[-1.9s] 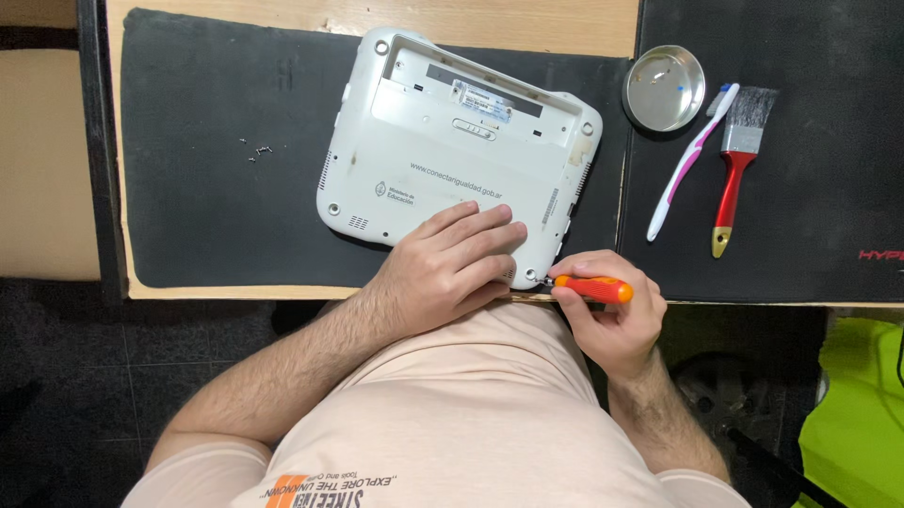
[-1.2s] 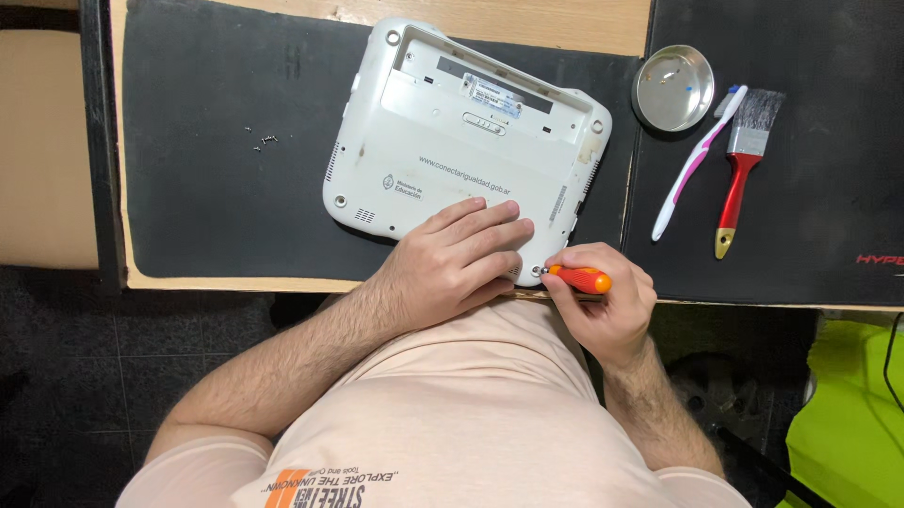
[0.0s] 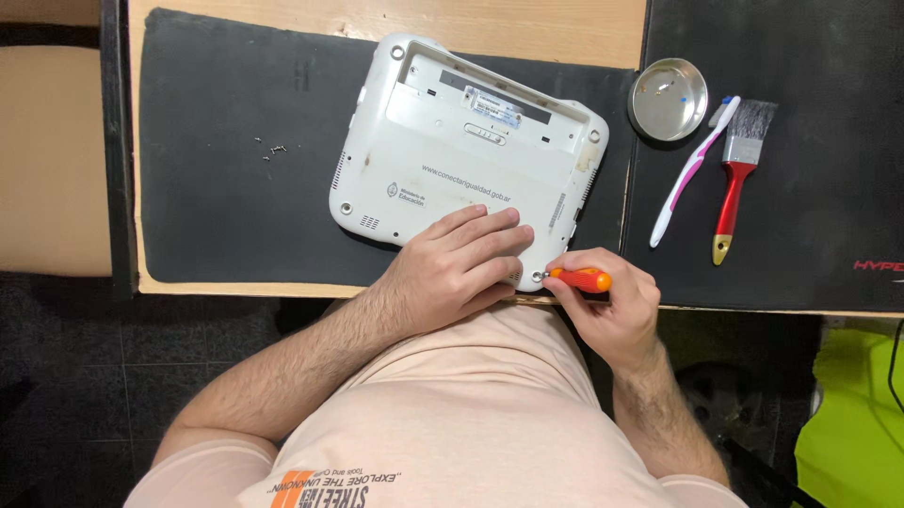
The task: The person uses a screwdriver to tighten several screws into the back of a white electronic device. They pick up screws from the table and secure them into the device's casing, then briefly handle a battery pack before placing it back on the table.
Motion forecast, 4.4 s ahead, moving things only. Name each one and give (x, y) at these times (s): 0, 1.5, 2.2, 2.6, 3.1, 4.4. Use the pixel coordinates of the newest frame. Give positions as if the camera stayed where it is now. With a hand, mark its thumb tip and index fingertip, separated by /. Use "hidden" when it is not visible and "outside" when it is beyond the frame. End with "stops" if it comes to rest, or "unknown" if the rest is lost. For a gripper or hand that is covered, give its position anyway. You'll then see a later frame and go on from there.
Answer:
orange and red screwdriver: (579, 279) (572, 275) (568, 270) (560, 286) (568, 282) (573, 295)
left hand: (523, 285)/(516, 264) (524, 285)/(517, 263) (561, 283)/(573, 249) (557, 304)/(573, 264) (523, 262)/(579, 262) (560, 296)/(557, 291)
right hand: (545, 271)/(563, 265) (544, 269)/(563, 267) (582, 307)/(590, 253) (557, 296)/(577, 283) (559, 286)/(581, 269) (577, 309)/(576, 282)

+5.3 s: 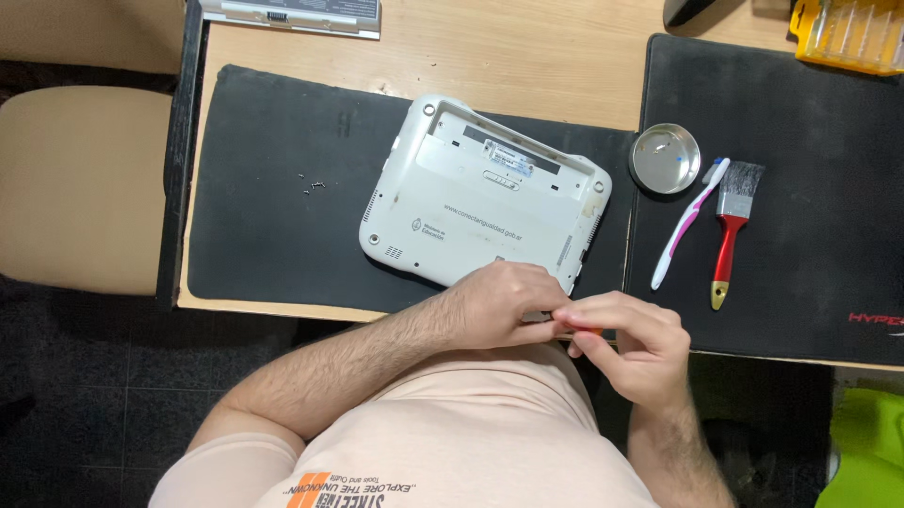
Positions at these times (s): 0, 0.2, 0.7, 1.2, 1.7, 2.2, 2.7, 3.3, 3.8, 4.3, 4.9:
orange and red screwdriver: (579, 325) (574, 323) (573, 320) (574, 318) (577, 316) (576, 325) (589, 302) (522, 298) (518, 300) (543, 288) (548, 284)
small screw: (307, 192) (307, 192) (307, 192) (307, 192) (307, 192) (307, 192) (307, 192) hidden hidden hidden (477, 284)
left hand: (572, 324)/(563, 327) (573, 331)/(568, 319) (570, 331)/(565, 312) (565, 319)/(559, 317) (569, 322)/(560, 315) (567, 328)/(557, 322) (518, 309)/(517, 278) (307, 200)/(301, 197) (312, 195)/(306, 196) (423, 267)/(424, 276) (473, 288)/(466, 270)
right hand: (567, 327)/(567, 325) (550, 331)/(575, 315) (555, 323)/(582, 312) (554, 332)/(568, 306) (559, 321)/(583, 306) (555, 328)/(570, 313) (616, 313)/(597, 286) (533, 296)/(524, 283) (520, 298)/(516, 286) (577, 288)/(554, 271) (544, 286)/(565, 273)

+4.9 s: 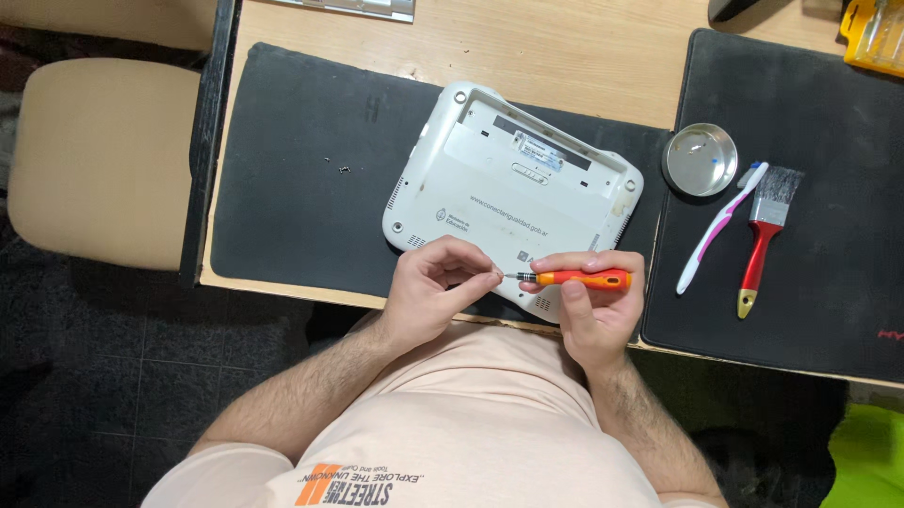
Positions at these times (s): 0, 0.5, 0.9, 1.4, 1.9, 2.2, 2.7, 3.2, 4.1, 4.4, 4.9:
orange and red screwdriver: (575, 279) (572, 279) (591, 270) (620, 279) (622, 285) (613, 286) (607, 287) (599, 284) (593, 287) (600, 287) (579, 302)
small screw: (500, 275) (499, 279) (516, 277) (546, 297) (547, 286) hidden hidden hidden hidden hidden hidden
left hand: (495, 279)/(490, 261) (498, 283)/(491, 267) (488, 271)/(479, 251) (512, 302)/(497, 251) (536, 295)/(510, 260) (543, 288)/(535, 275) (536, 280)/(531, 282) (534, 280)/(530, 284) (534, 280)/(527, 283) (542, 288)/(531, 275) (536, 289)/(529, 277)
right hand: (571, 281)/(593, 270) (562, 280)/(585, 266) (591, 269)/(606, 253) (633, 282)/(630, 260) (605, 284)/(635, 257) (596, 286)/(625, 249) (583, 290)/(620, 247) (572, 290)/(578, 261) (556, 292)/(568, 275) (566, 293)/(578, 277) (555, 296)/(561, 283)

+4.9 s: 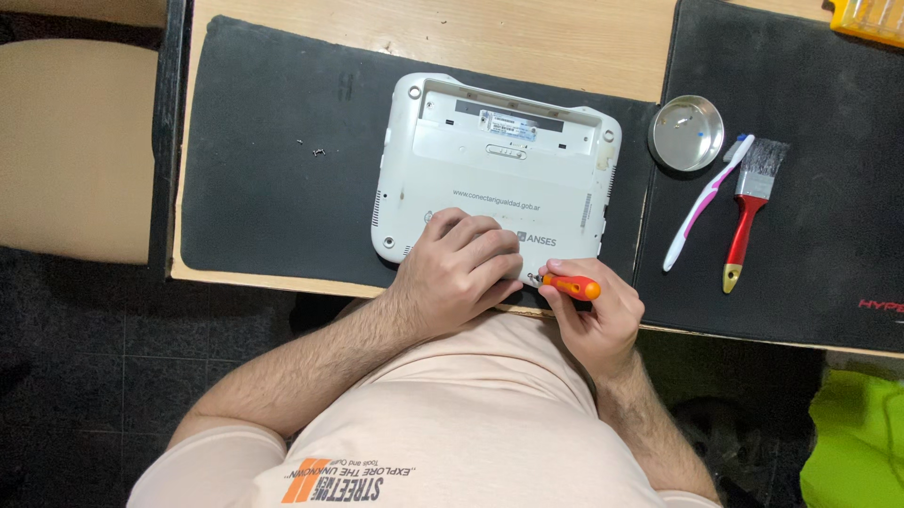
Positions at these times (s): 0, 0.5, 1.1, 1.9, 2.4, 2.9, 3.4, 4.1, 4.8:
orange and red screwdriver: (568, 285) (564, 282) (569, 278) (572, 279) (567, 277) (574, 275) (567, 276) (568, 267) (557, 282)
left hand: (524, 273)/(517, 262) (523, 272)/(516, 261) (523, 276)/(517, 262) (525, 274)/(517, 261) (525, 274)/(518, 261) (524, 275)/(517, 261) (526, 275)/(517, 262) (569, 287)/(568, 250) (569, 308)/(586, 248)
right hand: (543, 280)/(549, 267) (540, 276)/(544, 266) (543, 271)/(547, 264) (546, 272)/(548, 270) (544, 271)/(546, 269) (551, 270)/(553, 268) (545, 269)/(548, 271) (532, 263)/(552, 272) (547, 280)/(556, 272)

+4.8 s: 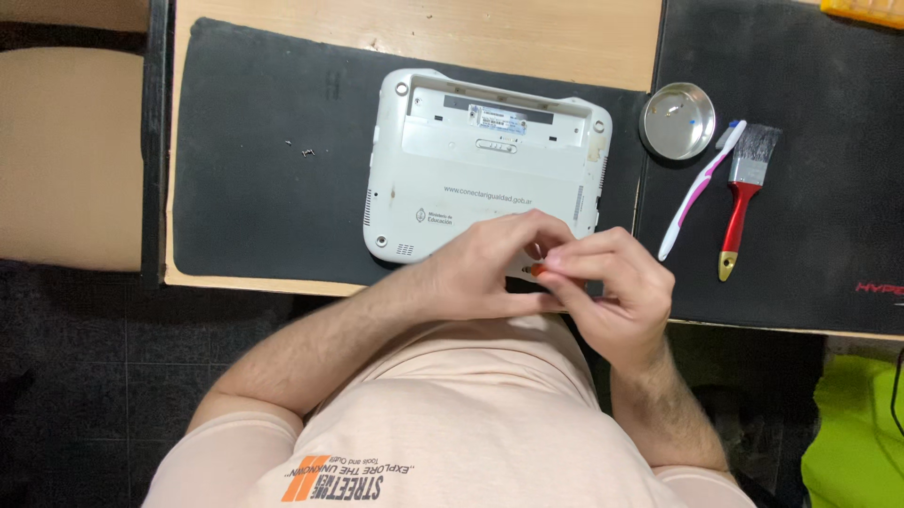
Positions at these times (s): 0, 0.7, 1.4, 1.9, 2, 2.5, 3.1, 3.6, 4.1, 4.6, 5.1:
left hand: (561, 298)/(576, 238) (549, 283)/(547, 278) (549, 288)/(544, 274) (547, 283)/(545, 279) (546, 282)/(541, 282) (547, 283)/(548, 277) (548, 290)/(551, 280) (551, 287)/(542, 279) (550, 287)/(546, 276) (544, 282)/(539, 277) (548, 279)/(540, 275)
right hand: (538, 270)/(546, 263) (548, 279)/(543, 272) (536, 290)/(558, 269) (536, 292)/(558, 269) (548, 287)/(550, 278) (553, 285)/(556, 270) (543, 302)/(558, 275) (527, 301)/(544, 281) (540, 290)/(561, 271) stops

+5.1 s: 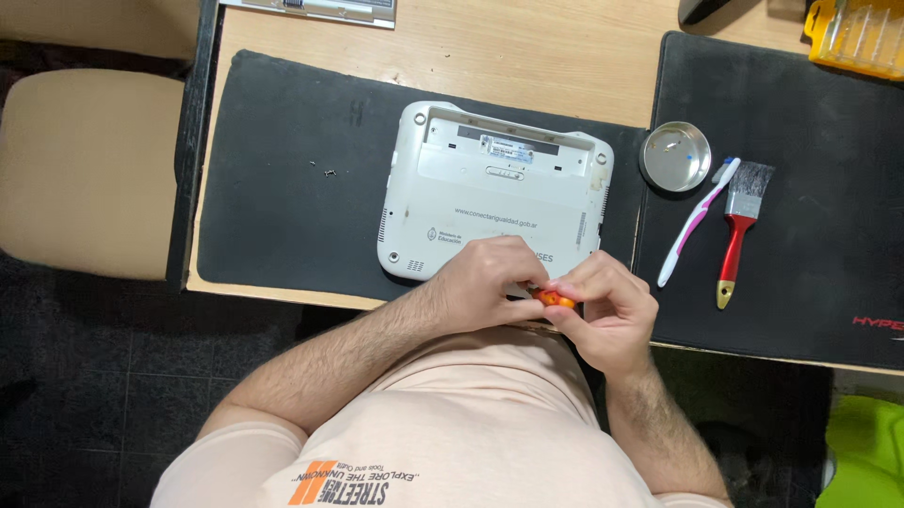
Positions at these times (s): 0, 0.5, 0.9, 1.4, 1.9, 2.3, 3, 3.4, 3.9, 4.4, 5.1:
orange and red screwdriver: (555, 299) (560, 299) (554, 298) (557, 299) (555, 296) (550, 298) (568, 301) (575, 279) (571, 277) (577, 273) (566, 282)
small screw: (312, 162) (312, 162) (312, 162) (312, 162) (312, 162) (312, 162) (312, 162) (312, 162) (314, 162) (381, 204) (492, 274)
left hand: (553, 298)/(544, 294) (556, 302)/(546, 294) (550, 301)/(548, 296) (560, 311)/(547, 296) (551, 300)/(543, 294) (552, 302)/(534, 304) (530, 299)/(518, 293) (494, 294)/(474, 272) (311, 168)/(309, 160) (440, 249)/(435, 248) (487, 281)/(481, 252)
right hand: (544, 308)/(559, 291) (547, 309)/(564, 293) (544, 308)/(558, 288) (545, 313)/(563, 290) (543, 305)/(562, 286) (547, 301)/(545, 293) (611, 316)/(582, 289) (546, 280)/(566, 268) (540, 279)/(556, 268) (550, 274)/(567, 262) (542, 283)/(566, 275)

